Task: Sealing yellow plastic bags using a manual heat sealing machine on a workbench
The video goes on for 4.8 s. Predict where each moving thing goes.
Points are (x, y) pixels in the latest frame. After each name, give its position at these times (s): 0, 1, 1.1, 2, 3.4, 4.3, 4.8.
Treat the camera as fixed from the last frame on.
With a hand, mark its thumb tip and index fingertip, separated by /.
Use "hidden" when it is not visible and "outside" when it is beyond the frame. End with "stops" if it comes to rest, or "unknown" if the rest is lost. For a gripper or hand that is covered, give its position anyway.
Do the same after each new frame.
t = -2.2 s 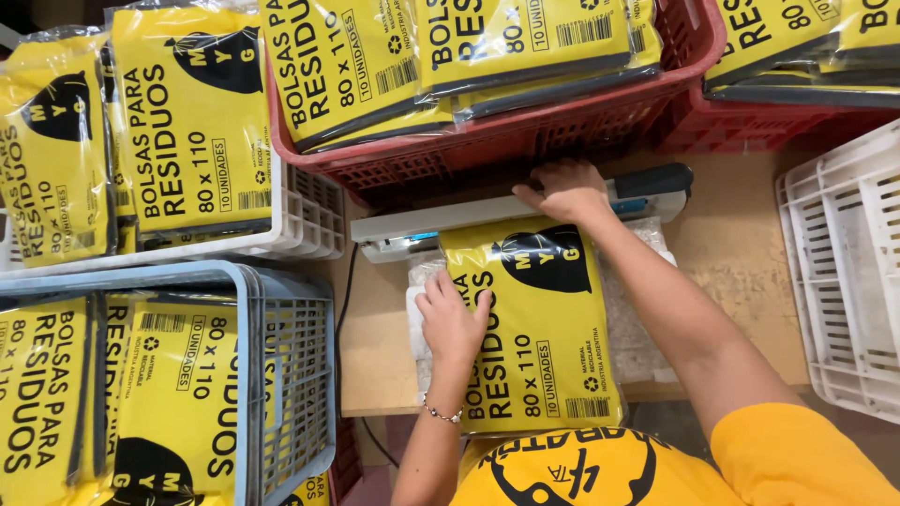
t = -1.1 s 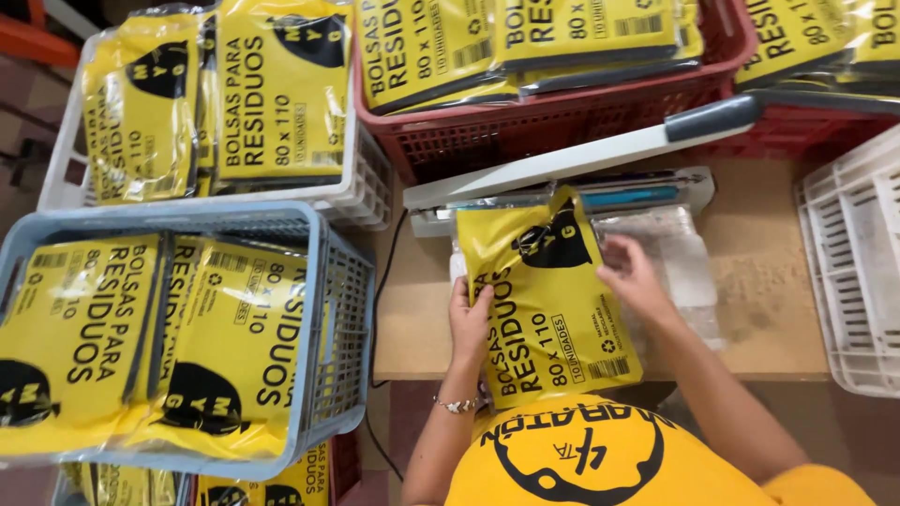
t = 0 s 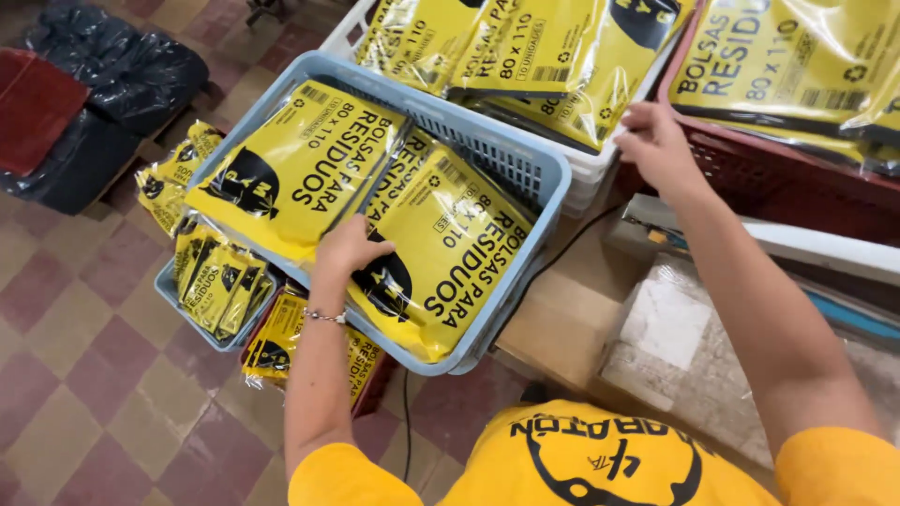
heat sealer with white lever and dark grip: (802, 250) (802, 250) (802, 250) (802, 250) (758, 274) (740, 286) (732, 285)
yellow pack of trash bags: (439, 246) (628, 306) (640, 332) (710, 391) (693, 382) (695, 392) (693, 390)
left hand: (395, 251)/(367, 243) (482, 292)/(458, 244) (600, 288)/(582, 249) (700, 286)/(696, 286) (682, 264)/(670, 267) (685, 278)/(674, 269) (693, 281)/(678, 267)
right hand: (617, 137)/(625, 111) (729, 335)/(743, 300) (740, 352)/(762, 333) (866, 348)/(876, 344) (814, 246)/(819, 260) (803, 248)/(809, 268) (802, 251)/(810, 268)

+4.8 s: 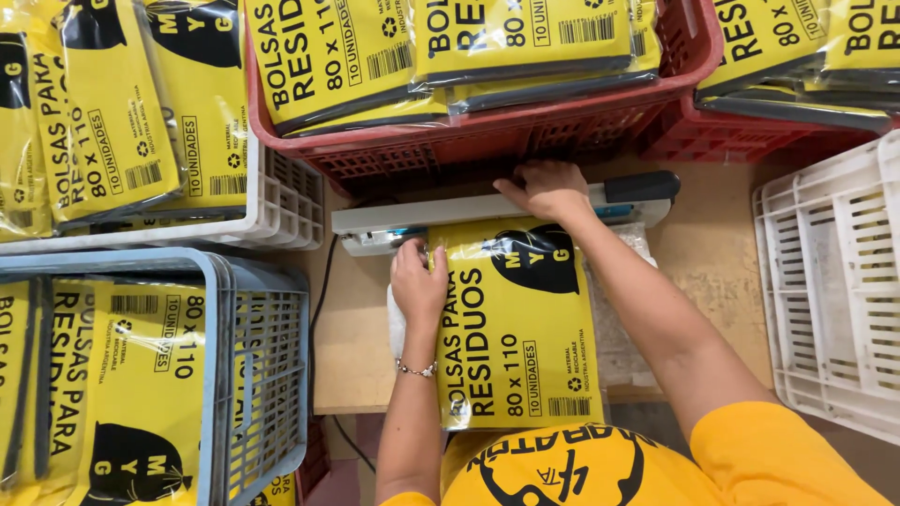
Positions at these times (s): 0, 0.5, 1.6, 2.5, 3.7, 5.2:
heat sealer with white lever and dark grip: (506, 205) (507, 201) (531, 159) stops
yellow pack of trash bags: (515, 323) (514, 320) (404, 264) (25, 141) stops
yellow pack of trash bags: (141, 394) (141, 394) (141, 394) (175, 393) (447, 334) (510, 311)
left hand: (443, 252)/(425, 246) (453, 298)/(423, 281) (247, 462)/(195, 444) (137, 432)/(106, 430) (333, 350)/(335, 321) (419, 231)/(416, 237)
right hand: (496, 184)/(522, 184) (495, 184)/(520, 187) (450, 322)/(450, 291) (205, 253)/(189, 229) (510, 337)/(516, 319) (558, 212)/(568, 212)

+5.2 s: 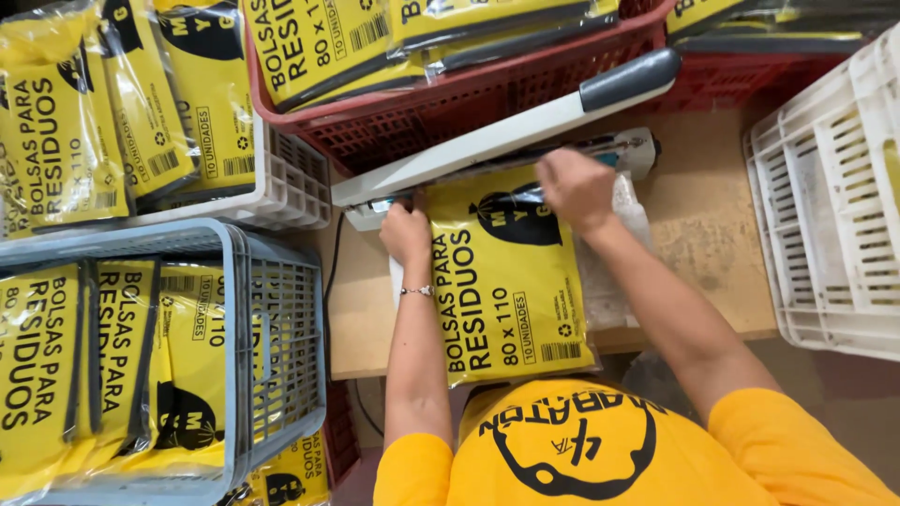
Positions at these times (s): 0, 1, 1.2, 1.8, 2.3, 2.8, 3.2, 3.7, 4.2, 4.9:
heat sealer with white lever and dark grip: (509, 132) (496, 171) (493, 175) (489, 181) (492, 172) (501, 141) (515, 127) stops
yellow pack of trash bags: (509, 274) (507, 288) (502, 295) (493, 292) (502, 284) (509, 269) (480, 275) (407, 213) (165, 113) (125, 119)
yellow pack of trash bags: (35, 372) (35, 372) (35, 372) (35, 372) (35, 372) (35, 372) (35, 372) (35, 372) (35, 372) (14, 339)
left hand: (416, 202)/(415, 209) (421, 211)/(417, 216) (432, 223)/(419, 225) (450, 257)/(419, 253) (452, 265)/(420, 260) (449, 272)/(427, 264) (412, 307)/(407, 307) (251, 420)/(225, 396) (156, 415)/(146, 399) outside
right hand: (538, 165)/(547, 164) (484, 134)/(509, 145) (488, 132)/(509, 146) (491, 136)/(507, 147) (488, 135)/(507, 145) (483, 110)/(482, 113) (512, 267)/(528, 226) (417, 267)/(417, 236) (147, 68)/(166, 45) (323, 259)/(313, 259)

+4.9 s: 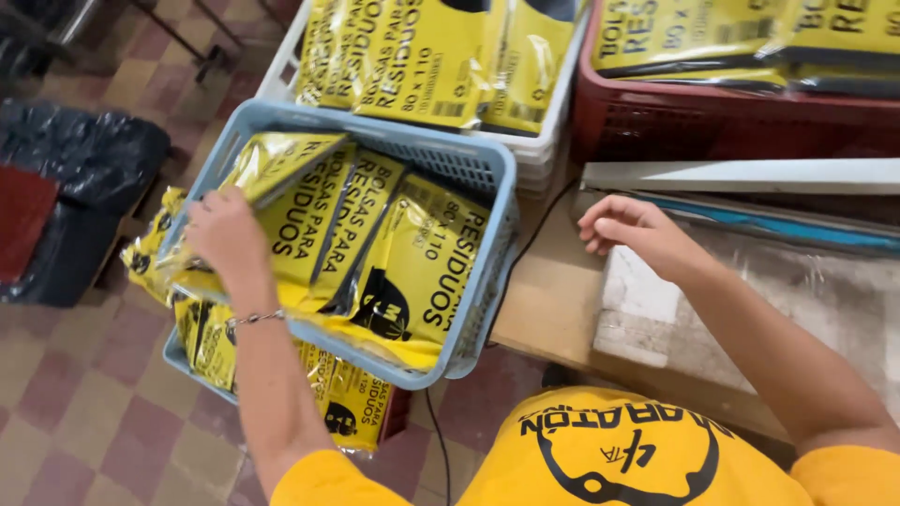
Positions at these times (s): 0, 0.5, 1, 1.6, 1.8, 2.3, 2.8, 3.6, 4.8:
heat sealer with white lever and dark grip: (787, 177) (787, 177) (787, 177) (787, 177) (787, 177) (787, 177) (787, 177) (787, 177) (731, 216)
yellow pack of trash bags: (260, 190) (410, 199) (657, 243) (672, 342) (673, 336) (689, 338) (687, 334) (684, 331) (672, 341)
left hand: (232, 207)/(235, 205) (466, 151)/(464, 162) (775, 210)/(764, 168) (656, 251)/(655, 260) (664, 243)/(660, 253) (842, 387)/(840, 325) (832, 383)/(839, 321) (649, 238)/(647, 233) (647, 232)/(643, 227)
right hand: (596, 226)/(584, 223) (749, 155)/(738, 154) (777, 251)/(786, 219) (825, 301)/(826, 293) (822, 263)/(835, 266) (852, 245)/(862, 231) (866, 234)/(866, 229) (846, 254)/(850, 250) (798, 177)/(804, 195)

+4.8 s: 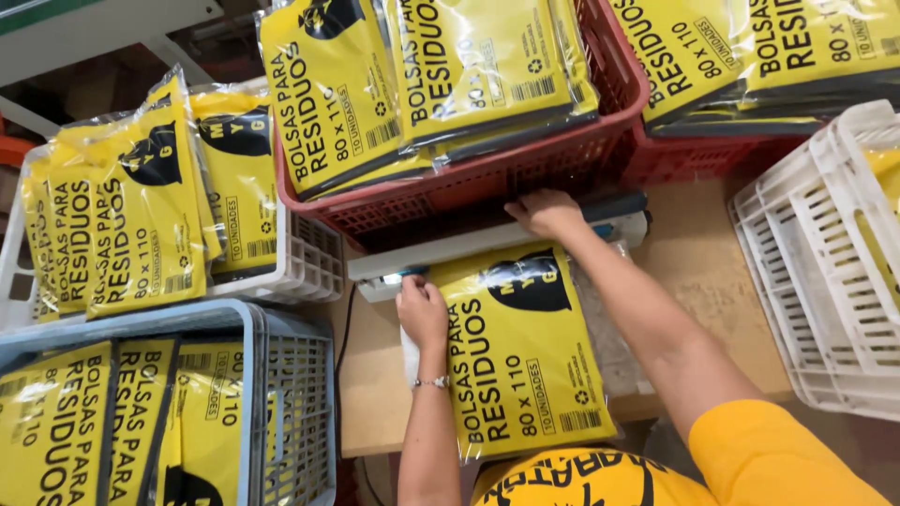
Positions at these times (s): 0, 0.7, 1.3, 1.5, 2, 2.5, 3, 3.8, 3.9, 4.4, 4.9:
heat sealer with white lever and dark grip: (499, 236) (498, 239) (495, 242) (493, 244) (494, 245) (510, 225) (520, 211) stops
yellow pack of trash bags: (520, 351) (523, 360) (519, 358) (520, 358) (525, 359) (528, 342) (502, 348) (228, 199) (204, 200) (212, 189) (212, 189)
yellow pack of trash bags: (49, 436) (49, 436) (49, 436) (49, 436) (49, 436) (49, 436) (49, 436) (49, 436) (49, 436) (19, 486) outside
left hand: (430, 289)/(425, 286) (438, 288)/(429, 289) (439, 284)/(437, 290) (438, 284)/(436, 290) (449, 283)/(430, 286) (462, 291)/(437, 285) (415, 338)/(414, 337) outside (150, 483)/(143, 479) (94, 472)/(73, 474) outside
right hand: (502, 206)/(524, 210) (497, 220)/(528, 215) (500, 218)/(529, 212) (500, 218)/(529, 213) (500, 220)/(528, 214) (504, 198)/(512, 196) (550, 338)/(564, 297) (200, 146)/(214, 148) (193, 156)/(209, 147) (347, 317)/(338, 314) (402, 329)/(390, 328)

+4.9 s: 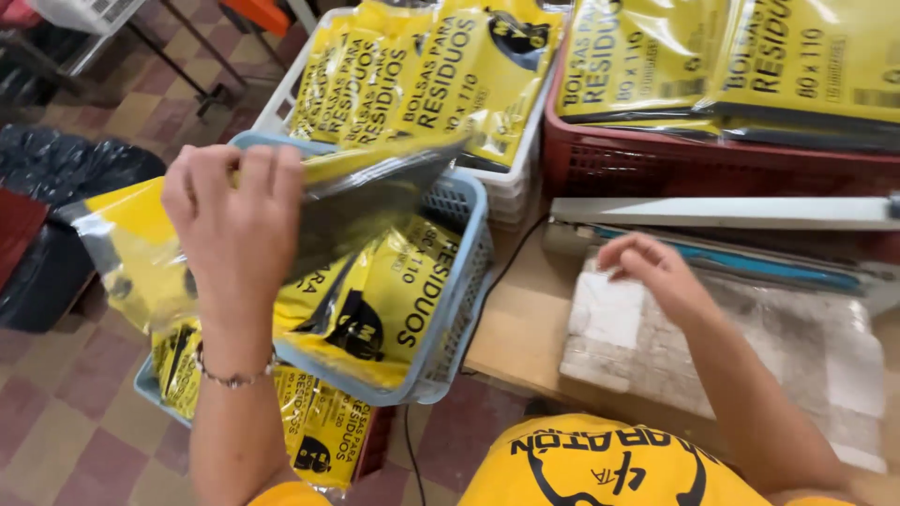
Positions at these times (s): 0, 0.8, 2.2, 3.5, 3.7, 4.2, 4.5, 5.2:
heat sealer with white lever and dark grip: (745, 212) (745, 212) (745, 212) (745, 212) (745, 212) (702, 223) (688, 227) (656, 262)
yellow pack of trash bags: (281, 218) (702, 252) (687, 348) (684, 347) (685, 349) (677, 348) (675, 347) (671, 360)
left hand: (276, 156)/(286, 157) (656, 238)/(675, 219) (759, 378)/(770, 340) (620, 251)/(607, 257) (617, 254)/(615, 247) stops
right hand: (622, 251)/(604, 248) (781, 286)/(800, 262) (800, 273)/(798, 268) (783, 273)/(787, 269) (782, 271)/(786, 268) (793, 215)/(792, 211) (737, 190)/(758, 204) (725, 208)/(740, 234)

